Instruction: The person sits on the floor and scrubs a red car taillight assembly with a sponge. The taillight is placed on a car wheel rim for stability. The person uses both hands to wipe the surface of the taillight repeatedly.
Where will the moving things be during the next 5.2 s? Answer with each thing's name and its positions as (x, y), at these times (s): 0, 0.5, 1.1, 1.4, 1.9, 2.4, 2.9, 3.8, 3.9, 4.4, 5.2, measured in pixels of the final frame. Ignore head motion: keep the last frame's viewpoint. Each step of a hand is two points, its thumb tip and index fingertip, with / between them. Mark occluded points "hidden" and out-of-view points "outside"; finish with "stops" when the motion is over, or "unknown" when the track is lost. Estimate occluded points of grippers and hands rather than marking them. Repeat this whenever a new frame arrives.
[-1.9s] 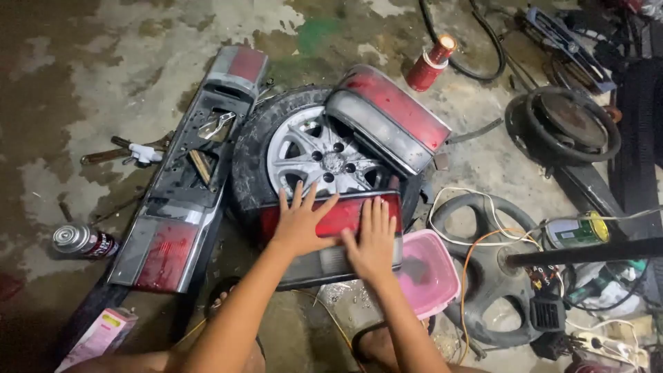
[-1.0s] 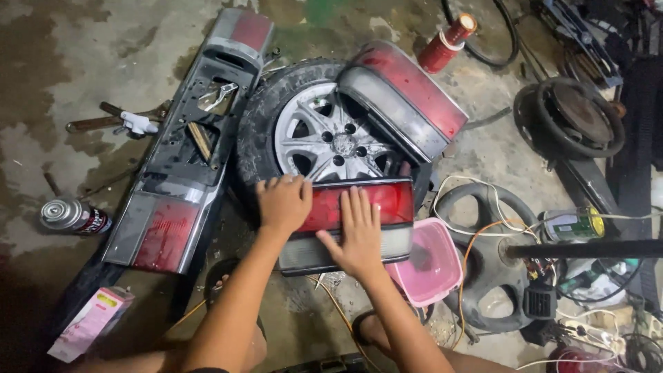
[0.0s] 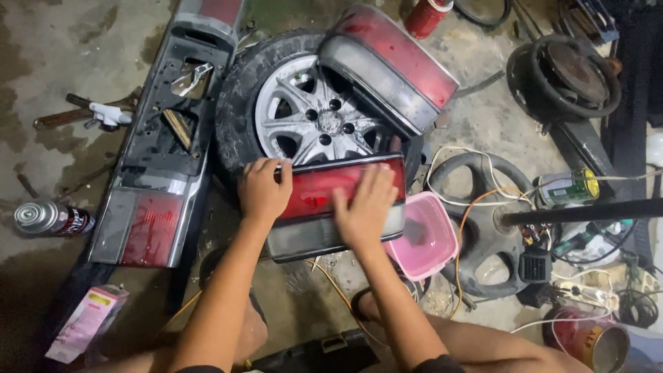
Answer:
left hand: (286, 164)/(282, 163) (302, 175)/(299, 163) (297, 170)/(294, 163) (343, 184)/(332, 157) (369, 195)/(356, 155) (375, 186)/(378, 148) (376, 189)/(378, 151) (382, 186)/(380, 152) (381, 187)/(379, 152) (383, 189)/(380, 152) (387, 183)/(380, 151)
right hand: (334, 192)/(372, 164) (318, 210)/(335, 173) (348, 193)/(366, 167) (380, 173)/(402, 153) (402, 178)/(401, 162) (382, 178)/(397, 156) (383, 180)/(396, 158) (401, 161)/(403, 152) (385, 173)/(398, 157) (392, 174)/(401, 155) (402, 169)/(402, 156)

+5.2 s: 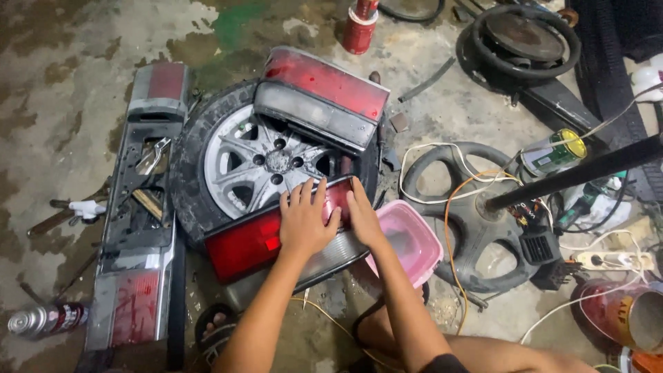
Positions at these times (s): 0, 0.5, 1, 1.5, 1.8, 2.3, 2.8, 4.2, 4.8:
right hand: (350, 191)/(354, 177) (350, 191)/(352, 176) (348, 195)/(353, 178) (345, 197)/(353, 179) (333, 202)/(348, 177) (343, 205)/(348, 181) (345, 205)/(350, 183) (348, 196)/(352, 182) (333, 197)/(345, 172)

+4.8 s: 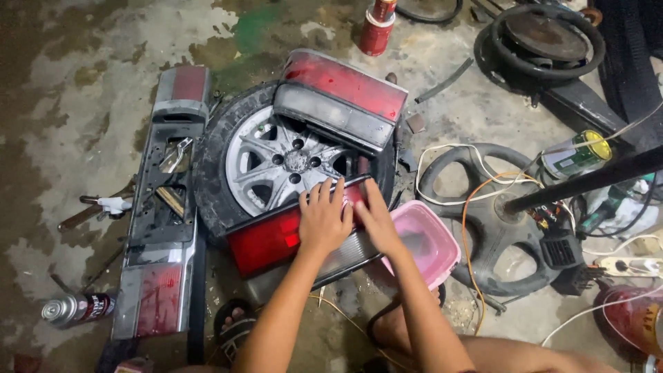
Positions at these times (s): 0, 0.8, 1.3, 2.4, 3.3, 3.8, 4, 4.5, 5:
left hand: (349, 204)/(342, 179) (350, 234)/(334, 176) (344, 241)/(319, 187) (324, 216)/(318, 187) (329, 209)/(313, 188) (327, 209)/(311, 188) (328, 210)/(312, 188) (323, 208)/(311, 188) (316, 204)/(310, 190)
right hand: (351, 196)/(362, 172) (353, 203)/(359, 178) (351, 203)/(362, 177) (349, 197)/(363, 176) (357, 205)/(363, 179) (347, 202)/(361, 177) (342, 210)/(361, 179) (309, 234)/(331, 193) (320, 213)/(339, 184)

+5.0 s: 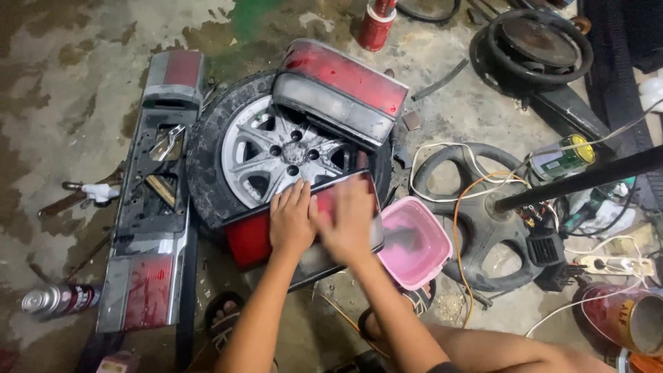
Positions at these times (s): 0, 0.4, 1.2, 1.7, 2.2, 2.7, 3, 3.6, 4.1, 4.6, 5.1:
right hand: (317, 206)/(337, 178) (325, 210)/(341, 180) (337, 190)/(361, 173) (358, 185)/(372, 189) (363, 184)/(376, 191) (365, 185)/(376, 191) (350, 191)/(362, 182) (351, 187)/(366, 171) stops

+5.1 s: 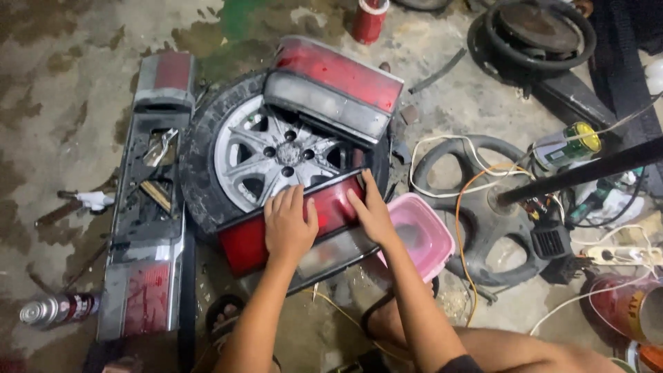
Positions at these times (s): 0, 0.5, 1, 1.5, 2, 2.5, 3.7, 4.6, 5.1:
right hand: (348, 189)/(364, 171) (363, 186)/(366, 172) (372, 172)/(368, 169) (370, 178)/(370, 172) (365, 182)/(370, 173) (364, 183)/(370, 171) (370, 179)/(370, 170) (367, 187)/(368, 170) (366, 189)/(368, 169)

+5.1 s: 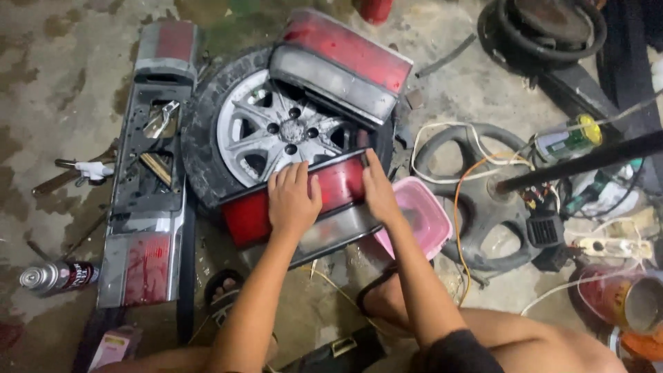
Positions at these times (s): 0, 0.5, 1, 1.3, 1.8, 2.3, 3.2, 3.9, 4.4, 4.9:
right hand: (367, 169)/(370, 150) (372, 166)/(370, 151) (381, 157)/(370, 149) (380, 166)/(375, 152) (380, 167)/(370, 152) (382, 163)/(370, 152) (377, 164)/(371, 149) (380, 154)/(370, 146) (379, 161)/(372, 150) (366, 159)/(370, 145)

